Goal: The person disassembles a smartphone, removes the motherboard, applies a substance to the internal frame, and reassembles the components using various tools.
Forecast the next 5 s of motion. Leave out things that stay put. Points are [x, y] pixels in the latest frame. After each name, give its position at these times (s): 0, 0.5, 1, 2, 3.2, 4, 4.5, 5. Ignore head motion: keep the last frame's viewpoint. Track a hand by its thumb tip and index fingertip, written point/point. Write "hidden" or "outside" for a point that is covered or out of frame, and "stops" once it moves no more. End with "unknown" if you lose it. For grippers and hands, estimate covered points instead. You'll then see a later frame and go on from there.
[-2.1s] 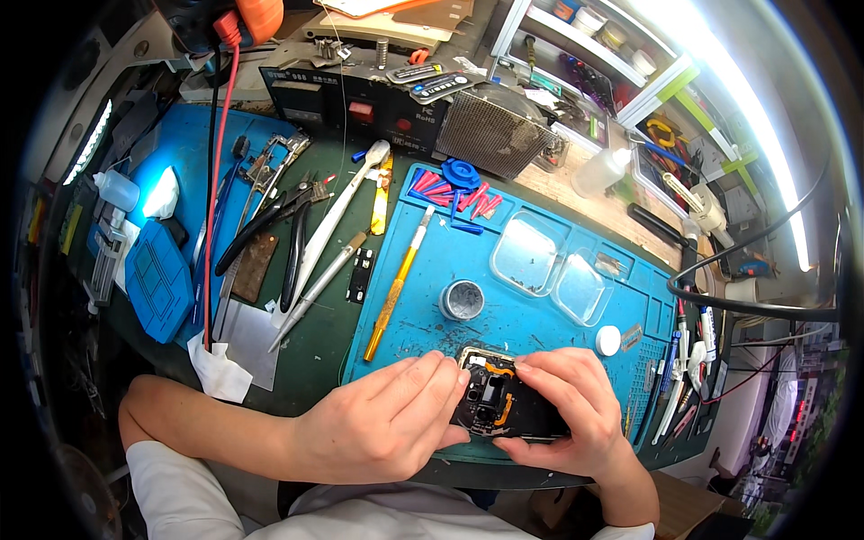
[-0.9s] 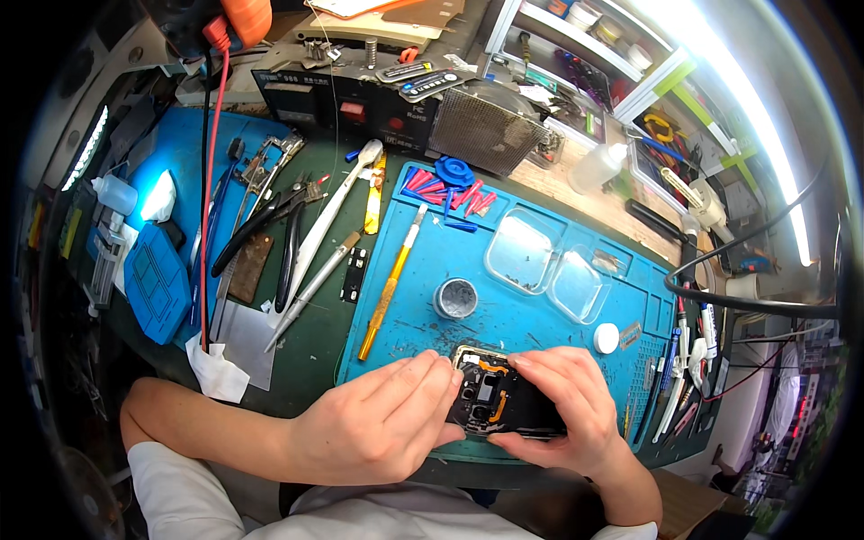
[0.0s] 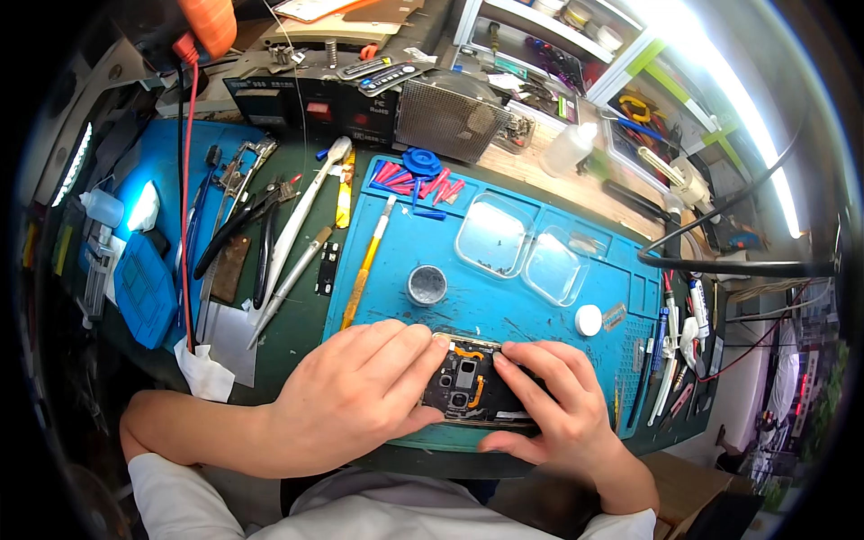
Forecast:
opened smartphone: [489, 382] [489, 384] [502, 380] stops
left hand: [419, 416]/[440, 345] [414, 413]/[456, 345] [415, 399]/[456, 339] [419, 403]/[455, 340] [422, 402]/[471, 357] [422, 407]/[435, 389] [407, 427]/[439, 390] [402, 432]/[428, 397]
right hand: [479, 440]/[503, 362] [477, 433]/[505, 354] [498, 435]/[492, 401] [503, 432]/[503, 426] [506, 424]/[504, 418] [498, 420]/[496, 416] [505, 432]/[503, 427] [500, 434]/[492, 424]

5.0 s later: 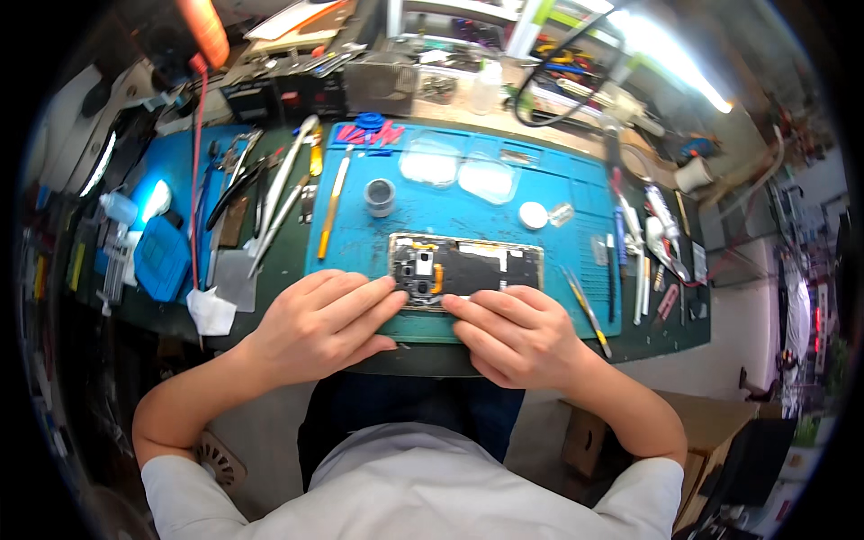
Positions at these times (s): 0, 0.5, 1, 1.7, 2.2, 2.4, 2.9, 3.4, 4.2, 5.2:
small jar of gray paste: [379, 197] [379, 197] [430, 178] [448, 204] [419, 138] [439, 24] hidden hidden hidden hidden
white jar lid: [533, 215] [533, 215] [546, 202] [469, 204] [443, 132] [446, 17] hidden hidden hidden hidden
crumpled white cloth: [656, 236] [656, 236] [656, 236] [656, 236] [656, 236] [656, 236] [656, 236] [656, 236] [656, 236] [604, 149]
precision screwdriver: hidden hidden hidden hidden hidden hidden hidden hidden [650, 271] [548, 195]
yellow-handled tweezers: [586, 310] [582, 286] [588, 282] [599, 275] stops
left hand: [386, 344]/[400, 298] [374, 221]/[369, 134] [426, 201]/[425, 160] [440, 211]/[450, 183] [394, 145]/[411, 123] [364, 125]/[378, 110] [361, 141]/[373, 121] [342, 135]/[343, 103] [336, 137]/[334, 92] [374, 151]/[370, 104]
right hand: [478, 337]/[466, 323] [586, 305]/[589, 288] [537, 207]/[548, 185] [465, 227]/[464, 174] [444, 144]/[443, 118] [444, 20]/[453, 22] outside [512, 131]/[502, 128] [657, 264]/[663, 273] [570, 161]/[552, 162]

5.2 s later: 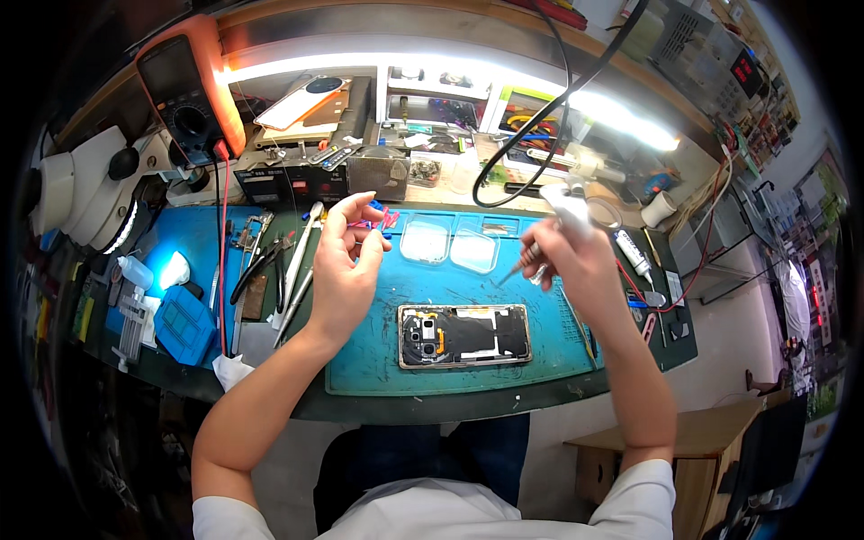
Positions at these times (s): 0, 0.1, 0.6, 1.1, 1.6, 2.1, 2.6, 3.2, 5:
crumpled white cloth: [568, 213] [532, 171] [510, 215] [473, 251] [468, 251] [560, 232] stops
precision screwdriver: [525, 261] [543, 198] [586, 239] [510, 261] [497, 251] [606, 234] [472, 229] [465, 242] [472, 319]
left hand: [378, 236]/[372, 194] [377, 237]/[371, 196] [384, 240]/[376, 193] [384, 238]/[376, 192] [380, 235]/[374, 190] [379, 237]/[373, 192] [392, 240]/[399, 211] [418, 271]/[415, 260] [391, 266]/[401, 246]
right hand: [541, 230]/[526, 232] [554, 183]/[537, 178] [592, 201]/[607, 172] [482, 254]/[493, 242] [477, 244]/[488, 239] [603, 191]/[602, 203] [467, 227]/[477, 196] [459, 240]/[479, 204] [469, 331]/[456, 276]

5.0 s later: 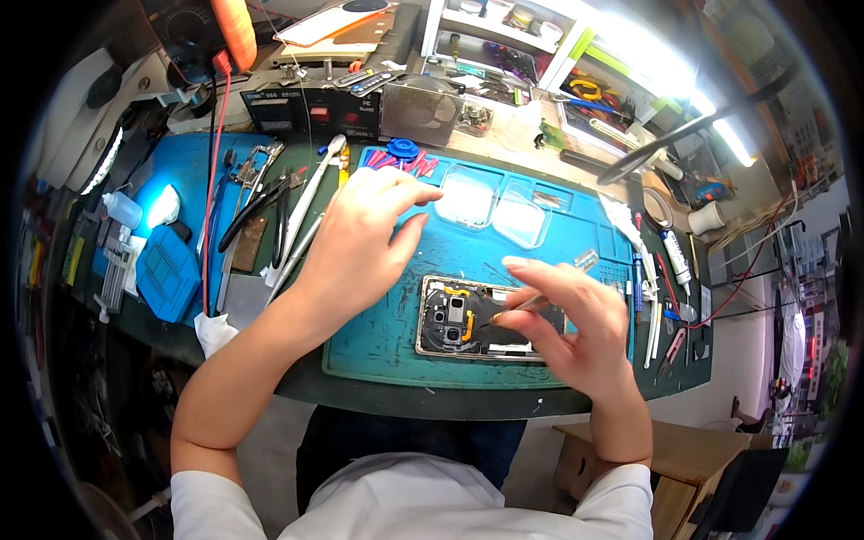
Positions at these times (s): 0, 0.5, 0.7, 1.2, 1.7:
precision screwdriver: [513, 310] [517, 307] [518, 304] [513, 306] [501, 209]
left hand: [418, 223]/[434, 202] [432, 229]/[439, 213] [438, 225]/[446, 212] [447, 262]/[454, 246] [412, 206]/[414, 193]
right hand: [504, 322]/[504, 255] [501, 322]/[497, 260] [501, 325]/[493, 264] [505, 315]/[496, 254] [511, 212]/[524, 186]

